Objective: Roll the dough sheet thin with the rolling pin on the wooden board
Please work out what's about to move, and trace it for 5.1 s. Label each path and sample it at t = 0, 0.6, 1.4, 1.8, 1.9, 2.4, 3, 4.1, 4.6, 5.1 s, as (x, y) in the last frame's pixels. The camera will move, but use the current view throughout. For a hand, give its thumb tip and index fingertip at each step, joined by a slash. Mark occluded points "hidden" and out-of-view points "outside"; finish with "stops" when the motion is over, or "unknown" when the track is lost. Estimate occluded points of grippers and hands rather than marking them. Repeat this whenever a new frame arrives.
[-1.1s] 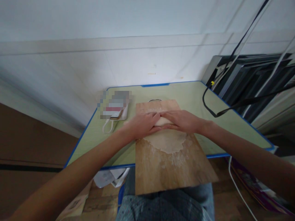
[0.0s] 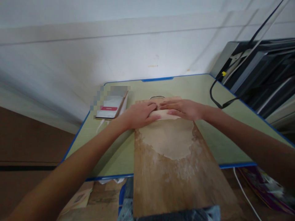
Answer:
wooden rolling pin: (163, 115) (162, 111) (163, 122) (163, 122) (163, 118) (161, 112) (160, 110) (161, 117) (164, 127) (162, 131)
left hand: (160, 116)/(157, 113) (159, 114)/(164, 106) (164, 141)/(162, 116) (165, 139)/(161, 115) (163, 129)/(161, 110) (161, 113)/(162, 103) (159, 114)/(160, 105) (162, 132)/(160, 112) (153, 133)/(157, 124) (148, 128)/(145, 119)
right hand: (166, 113)/(158, 111) (164, 112)/(152, 109) (170, 137)/(162, 116) (170, 137)/(163, 114) (167, 126)/(161, 110) (162, 116)/(154, 106) (162, 115)/(153, 103) (168, 136)/(162, 113) (178, 119)/(170, 113) (177, 127)/(171, 117)

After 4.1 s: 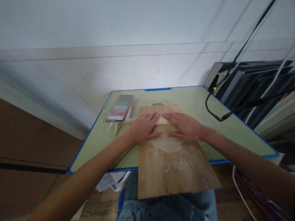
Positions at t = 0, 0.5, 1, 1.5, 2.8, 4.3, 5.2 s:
wooden rolling pin: (161, 120) (163, 128) (162, 132) (160, 123) (159, 117) (160, 117) (160, 114)
dough sheet: (166, 136) (167, 137) (165, 139) (165, 137) (163, 132) (164, 130) (164, 129)
left hand: (162, 133)/(160, 117) (155, 132)/(158, 126) (150, 128)/(148, 122) (151, 113)/(149, 110) (149, 105)/(149, 110) unknown
right hand: (167, 136)/(162, 117) (175, 122)/(169, 117) (175, 128)/(169, 121) (168, 112)/(165, 108) (166, 104)/(164, 106) (166, 105)/(166, 110) (166, 99)/(166, 106)

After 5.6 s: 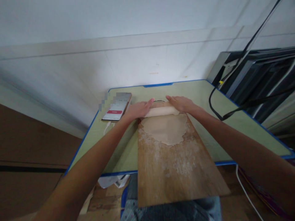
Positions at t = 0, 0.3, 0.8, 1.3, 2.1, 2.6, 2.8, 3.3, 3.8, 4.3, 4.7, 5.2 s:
wooden rolling pin: (160, 111) (162, 118) (162, 121) (159, 110) (162, 118) (163, 122) (161, 114) (159, 110) (162, 117) (160, 115) (159, 108) (159, 110)
dough sheet: (165, 126) (166, 129) (167, 132) (164, 126) (166, 128) (167, 131) (165, 126) (163, 124) (165, 128) (165, 127) (163, 124) (163, 124)
left hand: (153, 99)/(149, 109) (155, 116)/(153, 115) (159, 125)/(154, 113) (155, 98)/(152, 107) (157, 115)/(155, 115) (157, 130)/(157, 118) (154, 109)/(156, 109) (153, 101)/(155, 107) (158, 125)/(154, 113) (159, 120)/(154, 109) (156, 106)/(152, 106) (156, 108)/(153, 107)
right hand: (165, 96)/(168, 103) (170, 111)/(168, 111) (173, 118)/(170, 110) (164, 97)/(166, 102) (170, 114)/(167, 109) (174, 126)/(170, 114) (168, 110)/(164, 103) (164, 100)/(162, 102) (167, 122)/(166, 111) (166, 117)/(165, 107) (162, 104)/(164, 105) (164, 105)/(162, 105)

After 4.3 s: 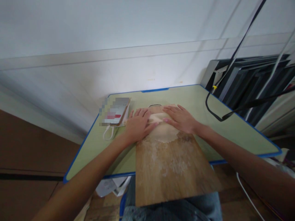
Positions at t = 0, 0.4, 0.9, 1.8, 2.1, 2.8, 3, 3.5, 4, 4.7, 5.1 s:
wooden rolling pin: (157, 118) (156, 112) (156, 113) (155, 117) (155, 114) (155, 115) (156, 116) (157, 119) (157, 124) (156, 122) (156, 119)
dough sheet: (162, 129) (160, 127) (160, 126) (160, 128) (160, 126) (160, 128) (161, 128) (161, 129) (162, 137) (161, 136) (160, 135)
left hand: (156, 123)/(151, 112) (153, 109)/(149, 110) (153, 111)/(150, 110) (152, 127)/(147, 112) (149, 115)/(147, 110) (148, 119)/(144, 117) (148, 119)/(143, 118) (151, 123)/(142, 120) (151, 126)/(142, 126) (147, 120)/(142, 121) (141, 113)/(138, 118)
right hand: (163, 119)/(161, 111) (159, 108)/(161, 109) (160, 109)/(159, 109) (164, 122)/(160, 109) (160, 114)/(159, 107) (166, 117)/(161, 111) (166, 119)/(163, 112) (167, 122)/(164, 115) (169, 128)/(167, 123) (167, 118)/(164, 114) (168, 109)/(162, 110)

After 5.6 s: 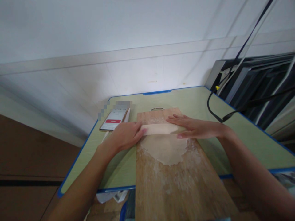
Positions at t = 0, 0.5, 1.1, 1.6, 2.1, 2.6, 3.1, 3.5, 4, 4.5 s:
wooden rolling pin: (159, 129) (160, 127) (160, 128) (160, 125) (160, 127) (158, 121) (158, 117) (157, 115) (156, 114) (157, 111)
dough sheet: (164, 144) (164, 144) (164, 144) (165, 143) (164, 143) (163, 140) (163, 140) (165, 140) stops
left hand: (145, 128)/(139, 133) (147, 125)/(140, 128) (150, 132)/(148, 120) (148, 123)/(147, 115) (152, 133)/(148, 119) (149, 126)/(143, 120) (149, 126)/(149, 117) (151, 129)/(153, 118) (151, 128)/(153, 119) (155, 133)/(157, 123)
right hand: (175, 138)/(164, 120) (171, 119)/(165, 114) (171, 126)/(164, 117) (172, 113)/(166, 110) (172, 136)/(164, 118) (172, 123)/(169, 115) (168, 120)/(165, 114) (168, 116)/(168, 110) (170, 114)/(172, 112) (167, 116)/(170, 113)

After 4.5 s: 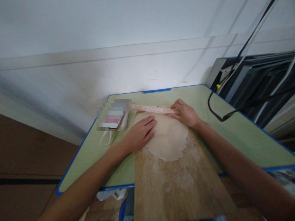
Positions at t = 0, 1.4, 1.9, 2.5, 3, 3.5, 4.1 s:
wooden rolling pin: (157, 109) (166, 85) (171, 80) (179, 76) (177, 79) (175, 79) (174, 81)
dough sheet: (163, 136) (159, 131) (161, 131) (176, 138) (169, 143) (164, 137) (166, 137)
left hand: (155, 131)/(157, 121) (156, 110)/(155, 108) (159, 113)/(157, 113) (162, 152)/(166, 146) (138, 137)/(146, 135) (173, 166)/(173, 139) (159, 158)/(159, 150)
right hand: (167, 114)/(169, 112) (181, 96)/(179, 104) (186, 92)/(184, 103) (190, 90)/(188, 100) (188, 90)/(188, 102) (186, 90)/(186, 101) (185, 91)/(186, 102)

